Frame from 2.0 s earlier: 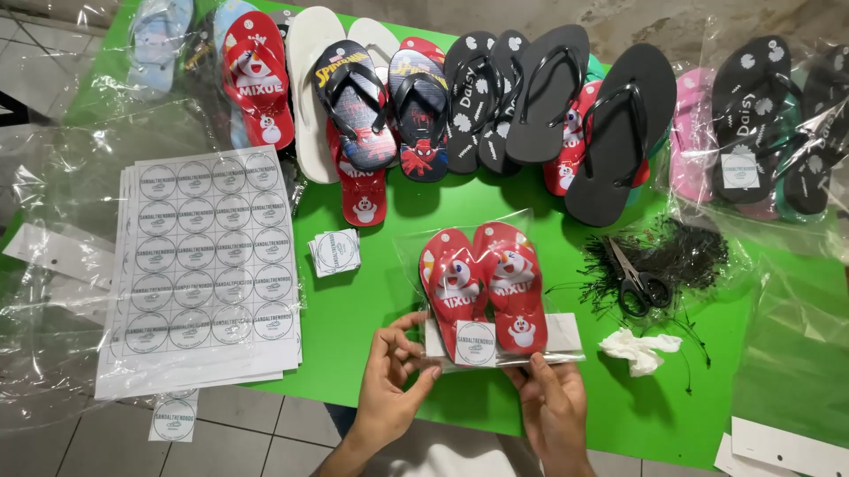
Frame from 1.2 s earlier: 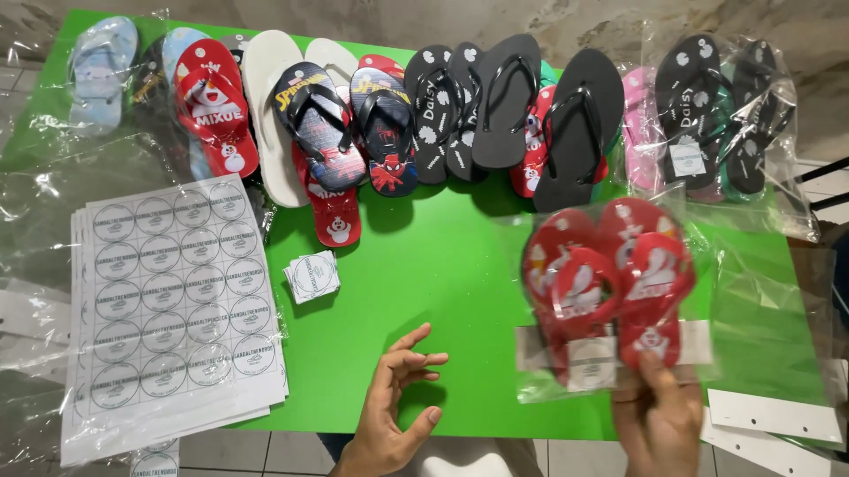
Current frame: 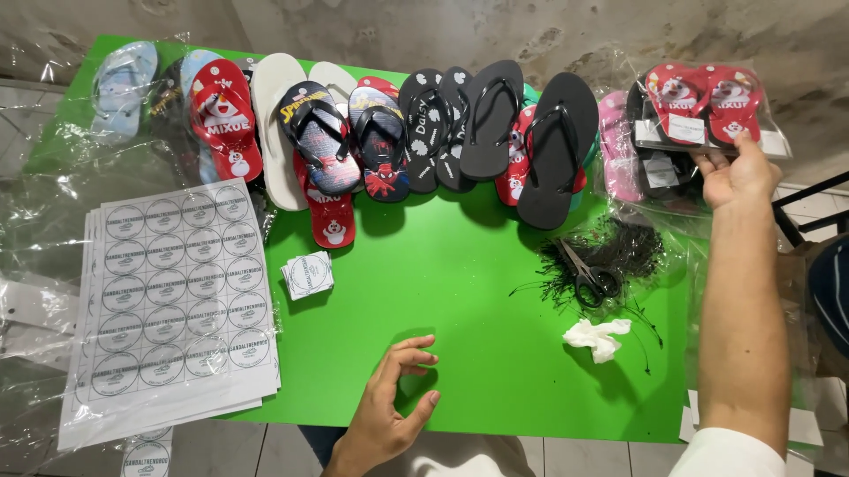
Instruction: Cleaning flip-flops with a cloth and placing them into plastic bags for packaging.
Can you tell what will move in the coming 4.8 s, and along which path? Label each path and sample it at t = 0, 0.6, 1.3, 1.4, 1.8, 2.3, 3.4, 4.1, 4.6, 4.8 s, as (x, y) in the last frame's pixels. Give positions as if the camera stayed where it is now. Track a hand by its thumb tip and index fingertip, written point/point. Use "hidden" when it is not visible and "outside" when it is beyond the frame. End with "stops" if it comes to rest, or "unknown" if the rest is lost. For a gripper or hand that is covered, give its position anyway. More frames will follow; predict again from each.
black Spider-Man flip-flop: (318, 138) (318, 138) (318, 138) (318, 138) (318, 138) (318, 138) (314, 138) (392, 247) (403, 325) (409, 327)
black Spider-Man flip-flop: (379, 144) (379, 144) (379, 144) (379, 144) (379, 144) (379, 144) (380, 144) (454, 274) (461, 343) (470, 352)
left hand: (436, 391)/(433, 362) (439, 394)/(436, 366) (439, 394)/(438, 367) (439, 395)/(439, 368) (442, 391)/(444, 373) (455, 379)/(457, 358) (363, 131)/(340, 105) (448, 263)/(431, 250) (446, 330)/(432, 328) (454, 338)/(439, 336)
right hand: (737, 129)/(745, 133) (745, 151)/(739, 151) (756, 184)/(749, 186) (757, 197)/(751, 197) (710, 323)/(719, 300) (537, 378)/(533, 366) (533, 369)/(525, 356) stops

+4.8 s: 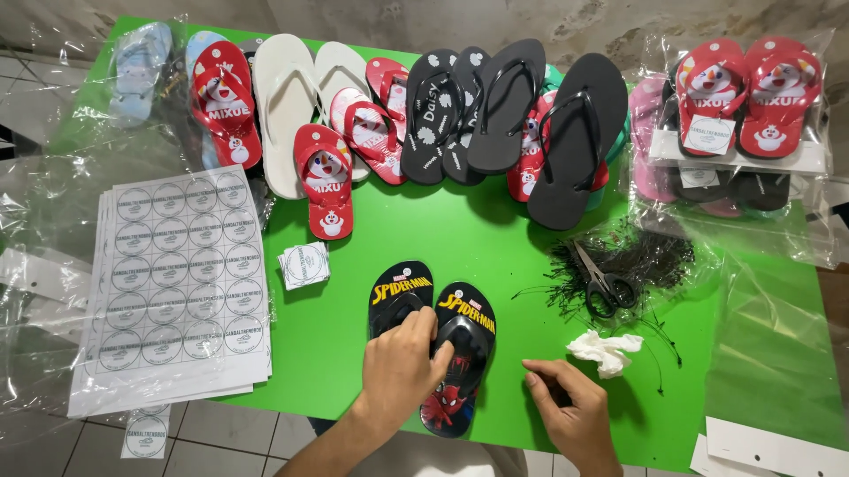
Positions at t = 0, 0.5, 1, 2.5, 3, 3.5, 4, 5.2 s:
black Spider-Man flip-flop: (398, 327) (398, 326) (394, 335) (390, 343) (391, 351) (398, 345) (396, 349) (398, 342)
crumpled white cloth: (604, 351) (604, 351) (604, 351) (474, 306) (391, 305) (381, 326) (401, 303) (449, 262)
left hand: (444, 343)/(427, 340) (435, 364)/(408, 301) (433, 359)/(411, 309) (434, 408)/(390, 327) (426, 397)/(405, 353) (416, 386)/(413, 354) (414, 387)/(414, 362) (414, 381)/(393, 331)
right hand: (528, 380)/(524, 366) (532, 373)/(538, 359) (544, 372)/(541, 357) (480, 310)/(463, 299) (409, 297)/(381, 307) (385, 313)/(372, 331) (401, 301)/(388, 307) (447, 264)/(442, 262)

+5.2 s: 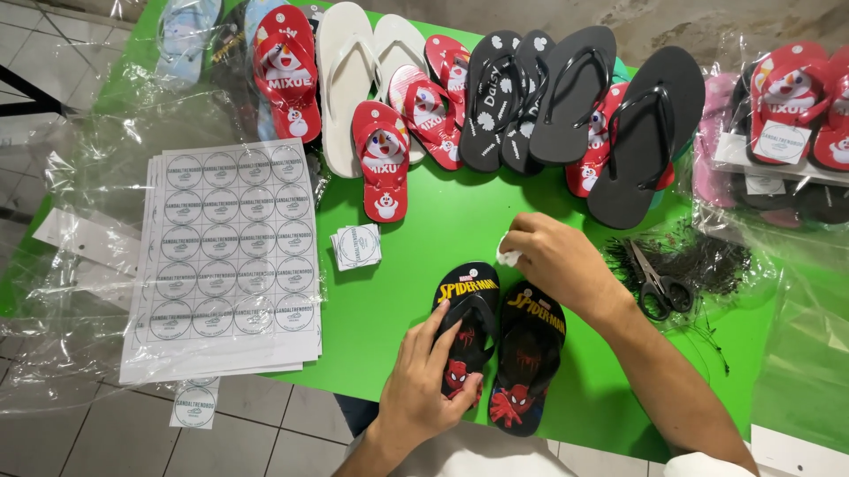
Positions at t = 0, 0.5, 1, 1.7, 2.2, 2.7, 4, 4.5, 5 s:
black Spider-Man flip-flop: (464, 331) (466, 320) (467, 314) (470, 304) stops
crumpled white cloth: (509, 253) (511, 252) (467, 318) (470, 364) (461, 369) (462, 374) (553, 286) (552, 272) (575, 337)
left hand: (477, 371)/(459, 321) (486, 394)/(458, 312) (486, 386)/(433, 304) (483, 378)/(438, 304) (483, 376)/(441, 305) (479, 380)/(442, 305) (529, 435)/(537, 413) (524, 432)/(534, 402) (533, 438)/(535, 401)
right hand: (511, 256)/(506, 253) (512, 252)/(502, 256) (475, 327)/(475, 325) (474, 365)/(473, 379) (475, 373)/(465, 378) (467, 379)/(462, 386) (547, 293)/(552, 300) (547, 279)/(545, 279) (575, 345)/(577, 350)

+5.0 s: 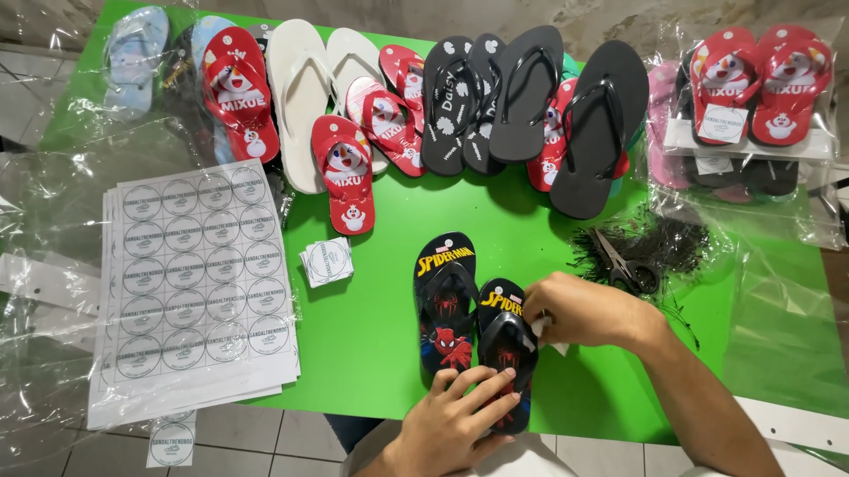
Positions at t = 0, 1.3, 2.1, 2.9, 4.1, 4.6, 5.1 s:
black Spider-Man flip-flop: (507, 355) (523, 342) (523, 341) (517, 329) (508, 321) stops
crumpled white cloth: (547, 330) (526, 270) (522, 274) (500, 345) (540, 279) (563, 337) (526, 410)
left hand: (515, 435)/(514, 398) (516, 415)/(518, 392) (516, 417)/(518, 391) (510, 402)/(499, 399) (504, 395)/(497, 397) (500, 397)/(503, 390) (497, 398)/(500, 391)
right hand: (548, 338)/(549, 343) (533, 279)/(520, 269) (534, 280)/(515, 275) (512, 349)/(493, 339) (540, 285)/(531, 273) (568, 339)/(552, 334) (549, 405)/(524, 418)

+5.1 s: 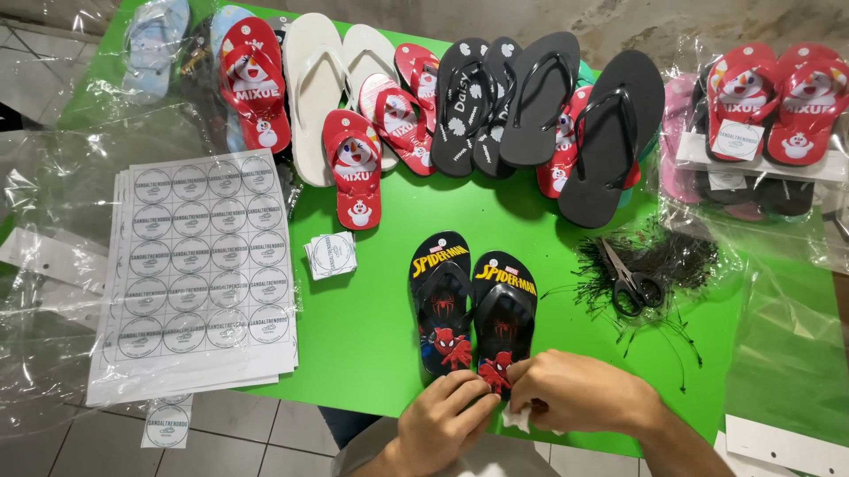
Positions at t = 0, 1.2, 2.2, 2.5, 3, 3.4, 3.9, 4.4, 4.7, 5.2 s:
black Spider-Man flip-flop: (504, 326) (501, 326) (513, 341) (514, 346) (512, 347) (513, 347) (512, 347) (509, 337) (509, 331) (506, 328)
crumpled white cloth: (520, 416) (556, 333) (527, 360) (568, 294) (565, 299) (568, 291) (530, 344) (540, 310) (528, 350) (518, 366)
left hand: (491, 402)/(495, 396) (512, 405)/(493, 360) (481, 394)/(485, 367) (481, 394)/(485, 366) (479, 396)/(483, 370) (476, 397)/(480, 373) (482, 396)/(485, 368) (493, 401)/(484, 357) (493, 392)/(466, 333) (498, 407)/(462, 332)
right hand: (544, 413)/(518, 424) (555, 335)/(552, 330) (530, 360)/(514, 357) (583, 293)/(556, 283) (567, 299)/(545, 294) (583, 292)/(548, 280) (534, 343)/(510, 344) (556, 311)/(532, 294) (544, 347)/(513, 348) (529, 360)/(504, 370)

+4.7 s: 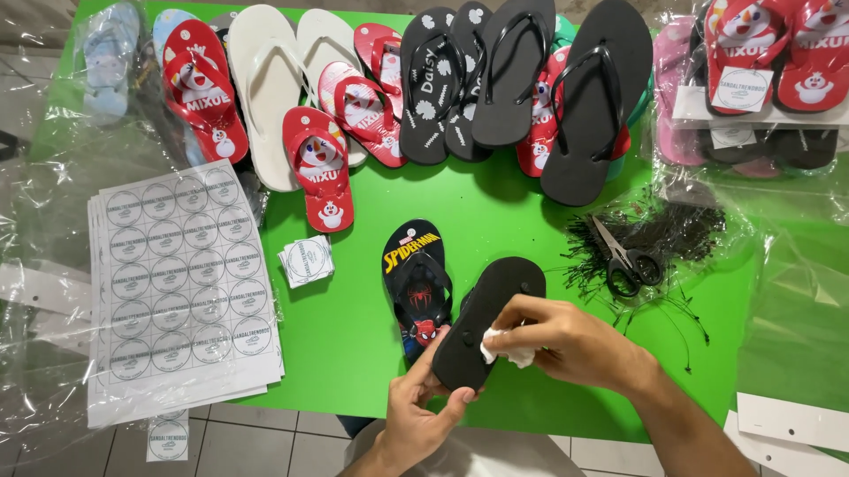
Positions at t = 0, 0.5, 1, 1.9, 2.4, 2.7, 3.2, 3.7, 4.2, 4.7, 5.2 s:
crumpled white cloth: (507, 346) (495, 365) (497, 350) (509, 301) (519, 311) (526, 348) (500, 296) (532, 252) (544, 266) (552, 282) (553, 290)
left hand: (472, 392)/(444, 331) (479, 406)/(441, 329) (478, 408)/(444, 331) (486, 405)/(451, 334) (483, 400)/(449, 330) (478, 397)/(444, 327) (479, 399)/(445, 331) (480, 397)/(449, 334) (478, 393)/(445, 333) stops
right hand: (526, 340)/(488, 347) (508, 357)/(478, 372) (518, 342)/(477, 360) (526, 301)/(491, 298) (527, 312)/(501, 311) (550, 351)/(515, 362) (510, 304)/(485, 292) (542, 263)/(512, 247) (556, 277)/(528, 266) (550, 282)/(539, 284) (551, 293)/(540, 284)

